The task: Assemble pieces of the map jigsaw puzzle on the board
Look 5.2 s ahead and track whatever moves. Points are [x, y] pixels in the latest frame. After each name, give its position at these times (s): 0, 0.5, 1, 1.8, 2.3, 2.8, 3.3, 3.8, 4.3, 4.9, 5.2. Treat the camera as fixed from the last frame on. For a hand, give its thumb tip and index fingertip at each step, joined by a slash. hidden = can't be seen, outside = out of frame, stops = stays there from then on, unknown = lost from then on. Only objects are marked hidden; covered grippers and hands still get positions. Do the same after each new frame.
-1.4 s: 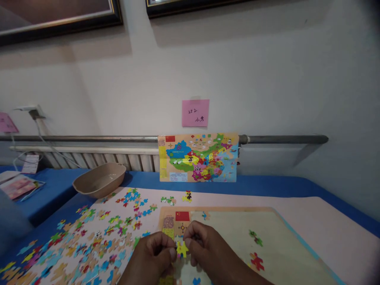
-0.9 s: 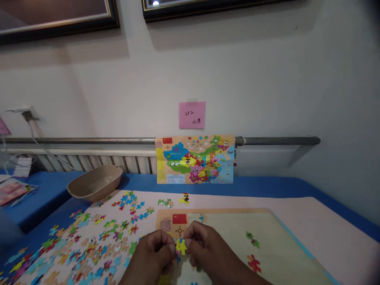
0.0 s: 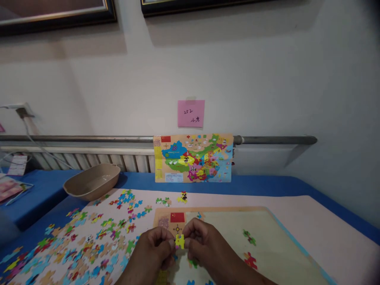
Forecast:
yellow puzzle piece: [180, 241] [181, 241] [182, 240] [180, 242] [182, 241] [182, 240] [183, 240] [184, 231] [188, 228] [195, 200] [195, 197]
right hand: [188, 245]/[184, 238] [188, 244]/[185, 238] [189, 242]/[185, 238] [188, 243]/[184, 238] [191, 241]/[186, 237] [191, 240]/[187, 235] [191, 239]/[187, 234] [190, 232]/[188, 229] [194, 226]/[193, 227] [197, 198]/[197, 197] [190, 188]/[196, 194]

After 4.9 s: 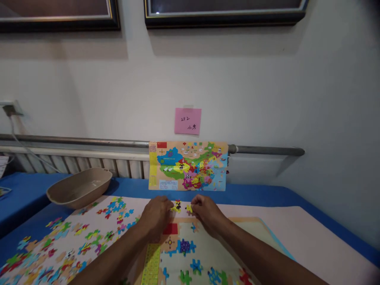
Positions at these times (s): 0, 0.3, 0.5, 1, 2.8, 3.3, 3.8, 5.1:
right hand: [191, 207]/[192, 206] [184, 196]/[191, 203] [183, 196]/[190, 204] [188, 201]/[190, 205] [190, 210]/[187, 207] [191, 210]/[187, 207] [190, 210]/[187, 207] [188, 208]/[186, 207]

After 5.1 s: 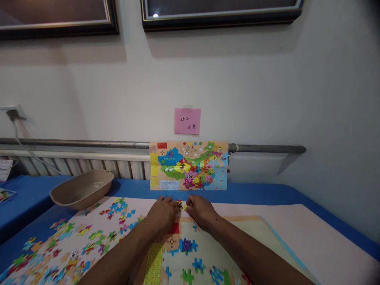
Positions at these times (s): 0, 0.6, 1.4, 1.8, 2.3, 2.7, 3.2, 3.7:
right hand: [189, 208]/[187, 207] [187, 208]/[187, 207] [186, 209]/[188, 208] [186, 209]/[187, 209] [189, 209]/[188, 208] [188, 210]/[188, 208] [188, 210]/[188, 208] [190, 209]/[188, 215]

